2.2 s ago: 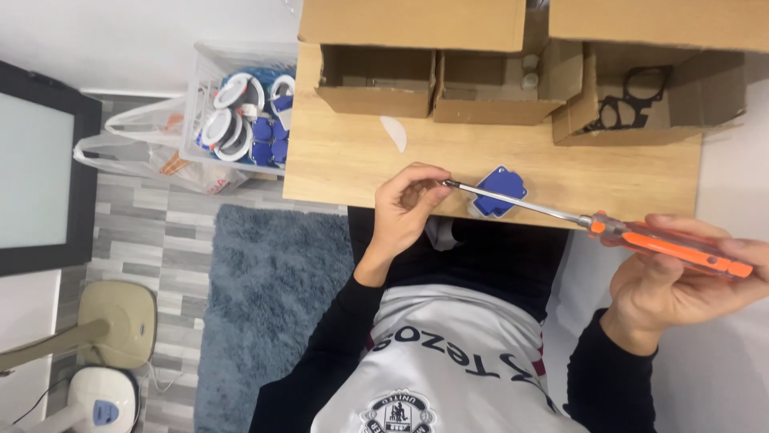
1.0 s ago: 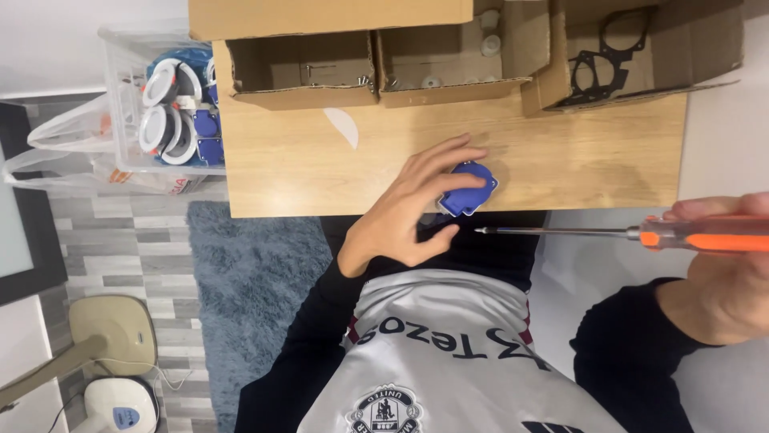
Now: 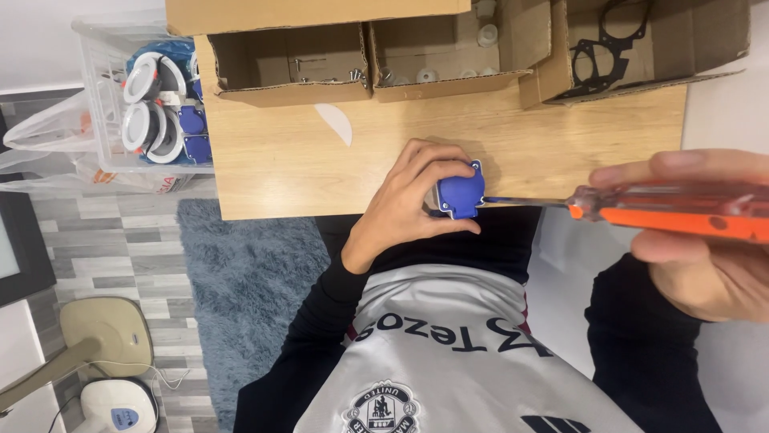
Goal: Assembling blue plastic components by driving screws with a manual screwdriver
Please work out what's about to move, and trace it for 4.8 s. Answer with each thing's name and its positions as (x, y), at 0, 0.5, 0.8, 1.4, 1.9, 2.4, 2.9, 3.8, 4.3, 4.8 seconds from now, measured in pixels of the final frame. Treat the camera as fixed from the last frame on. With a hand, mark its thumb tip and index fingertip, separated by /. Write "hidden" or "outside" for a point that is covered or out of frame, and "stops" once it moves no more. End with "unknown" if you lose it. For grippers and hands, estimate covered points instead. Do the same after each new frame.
orange-handled screwdriver: (591, 204) (573, 213) (574, 220) (574, 227) (569, 220) (566, 216) (559, 221) (560, 214) (543, 211) (554, 221)
small metal screw: (483, 200) (484, 198) (484, 200) (488, 198) (488, 199) (491, 199) (493, 198) (499, 198) (490, 200) (501, 200)
right hand: (643, 235)/(651, 157) (659, 239)/(618, 203) (575, 242)/(673, 232) (685, 240)/(584, 224) (555, 262)/(608, 193) (587, 261)/(627, 213) (643, 237)/(565, 221) (583, 249)/(580, 215) (588, 206)/(576, 217) (480, 248)/(578, 197)

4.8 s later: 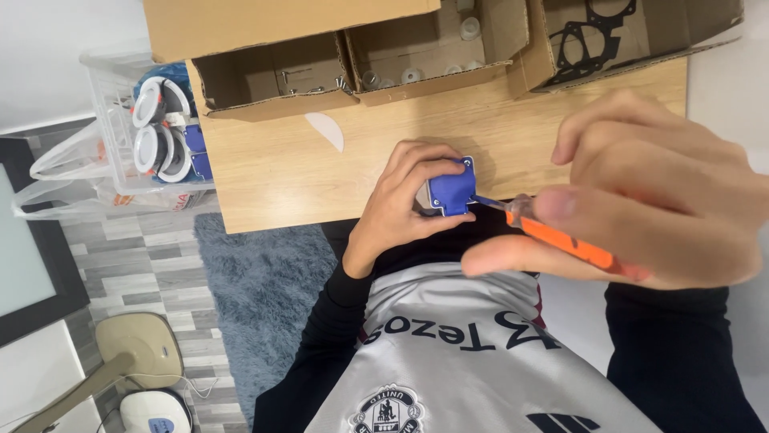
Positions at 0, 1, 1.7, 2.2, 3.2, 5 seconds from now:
orange-handled screwdriver: (526, 216) (520, 221) (517, 225) (515, 227) (538, 243) (580, 155)
right hand: (459, 247)/(543, 191) (493, 239)/(533, 213) (557, 270)/(540, 226) (533, 176)/(516, 203) (578, 249)/(521, 235) (490, 149)/(486, 126)

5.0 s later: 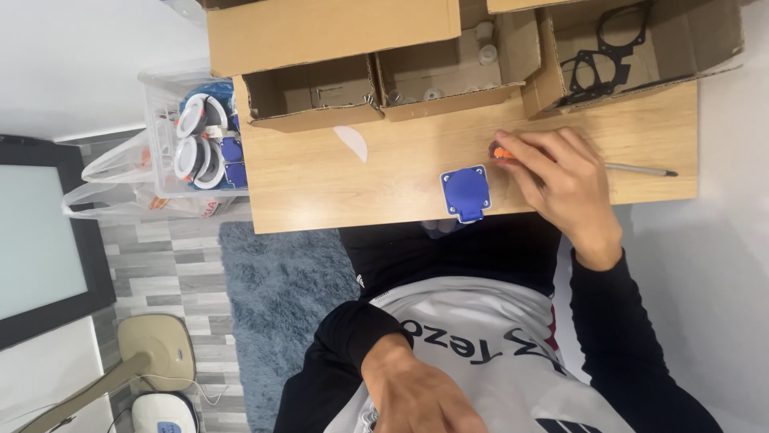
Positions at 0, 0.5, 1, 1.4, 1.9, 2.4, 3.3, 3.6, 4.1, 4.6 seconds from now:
orange-handled screwdriver: (589, 164) (588, 165) (587, 162) (586, 160) (584, 159) (581, 158) (585, 158) (584, 159) (568, 157) (568, 157)
white socket box with blue lid: (465, 192) (465, 192) (465, 192) (465, 192) (465, 192) (465, 192) (457, 177) (461, 177) (457, 180) (463, 191)
right hand: (502, 157)/(499, 136) (498, 157)/(494, 138) (490, 153)/(495, 137) (490, 149)/(494, 137) (488, 148)/(489, 134) (489, 151)/(488, 133) (495, 159)/(496, 133) (504, 163)/(505, 141) (467, 204)/(484, 148) (489, 204)/(483, 165)

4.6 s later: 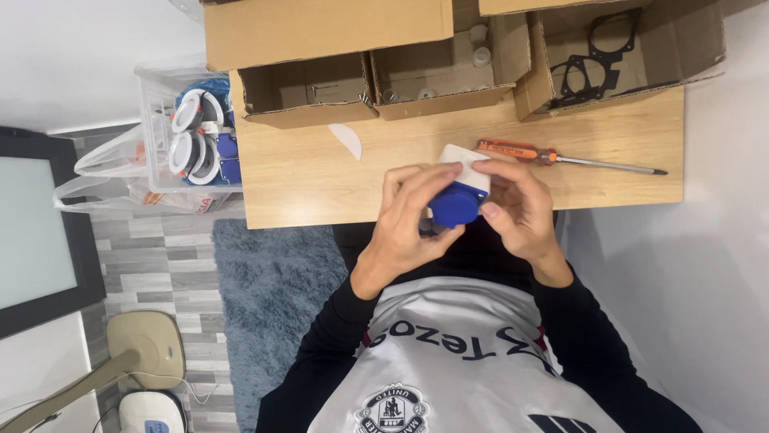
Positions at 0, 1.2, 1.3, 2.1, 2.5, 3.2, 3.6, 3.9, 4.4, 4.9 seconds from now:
white socket box with blue lid: (459, 190) (464, 194) (464, 197) (459, 200) (455, 210) (454, 208) (353, 199) (158, 160) (229, 149) (238, 124)
left hand: (471, 211)/(454, 171) (457, 223)/(458, 184) (456, 228)/(455, 176) (456, 231)/(447, 173) (457, 242)/(448, 176) (446, 239)/(438, 186) (341, 235)/(314, 188) (154, 183)/(136, 165) (223, 149)/(220, 155) (242, 125)/(219, 117)
right hand: (484, 203)/(478, 165) (480, 212)/(489, 154) (476, 218)/(496, 148) (473, 222)/(479, 157) (458, 250)/(479, 161) (460, 237)/(472, 164) (461, 205)/(456, 180) stops

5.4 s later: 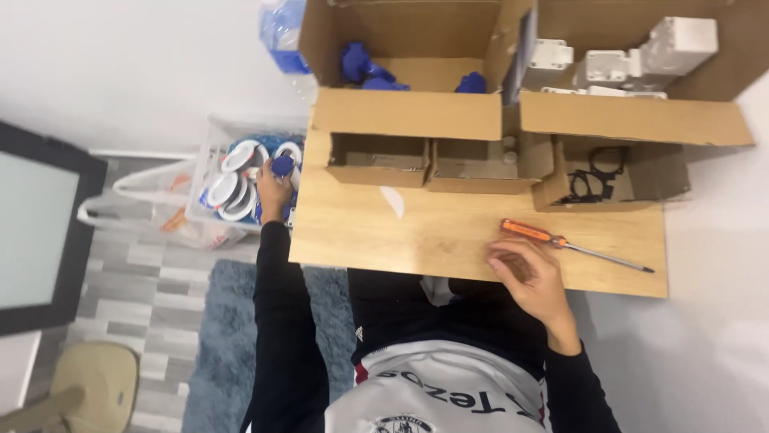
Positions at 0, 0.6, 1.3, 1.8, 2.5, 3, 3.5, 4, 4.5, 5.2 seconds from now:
blue socket cover with black insert: hidden hidden hidden (382, 67) (405, 16) (453, 213) (471, 245) stops
black rubber gasket: hidden hidden hidden hidden hidden hidden hidden hidden (597, 161) (563, 206)
left hand: (288, 176)/(270, 156) (295, 15)/(291, 5) (403, 78)/(370, 60) (397, 66)/(380, 52) (409, 38)/(390, 6) (466, 237)/(467, 201) (490, 264)/(480, 236) (492, 266)/(478, 238) (486, 266)/(480, 237) (482, 268)/(471, 227)
right hand: (491, 261)/(492, 243) (492, 261)/(492, 250) (495, 262)/(495, 249) (529, 244)/(524, 230) (586, 150)/(592, 150) (592, 182)/(599, 180) (596, 176)/(604, 182) (593, 176)/(602, 180) (616, 164)/(618, 159) (590, 212)/(596, 216)

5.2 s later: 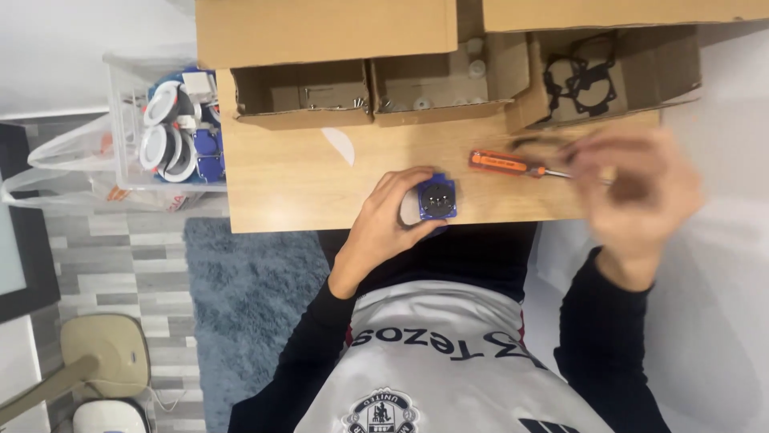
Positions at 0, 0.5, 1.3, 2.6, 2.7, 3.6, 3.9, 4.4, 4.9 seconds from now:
black rubber gasket: (541, 146) (439, 203) stops
left hand: (448, 226)/(432, 177) (428, 213)/(429, 211) (424, 206)/(430, 209) (423, 206)/(426, 208) (422, 206)/(425, 210) (444, 213)/(433, 171) (445, 212)/(430, 172) stops
right hand: (574, 150)/(582, 156) (451, 204)/(455, 207) (456, 202)/(454, 202) (455, 200)/(454, 205) (455, 201)/(454, 206) (457, 206)/(452, 207) (456, 206)/(452, 210) (456, 205)/(454, 212) (462, 186)/(454, 179)

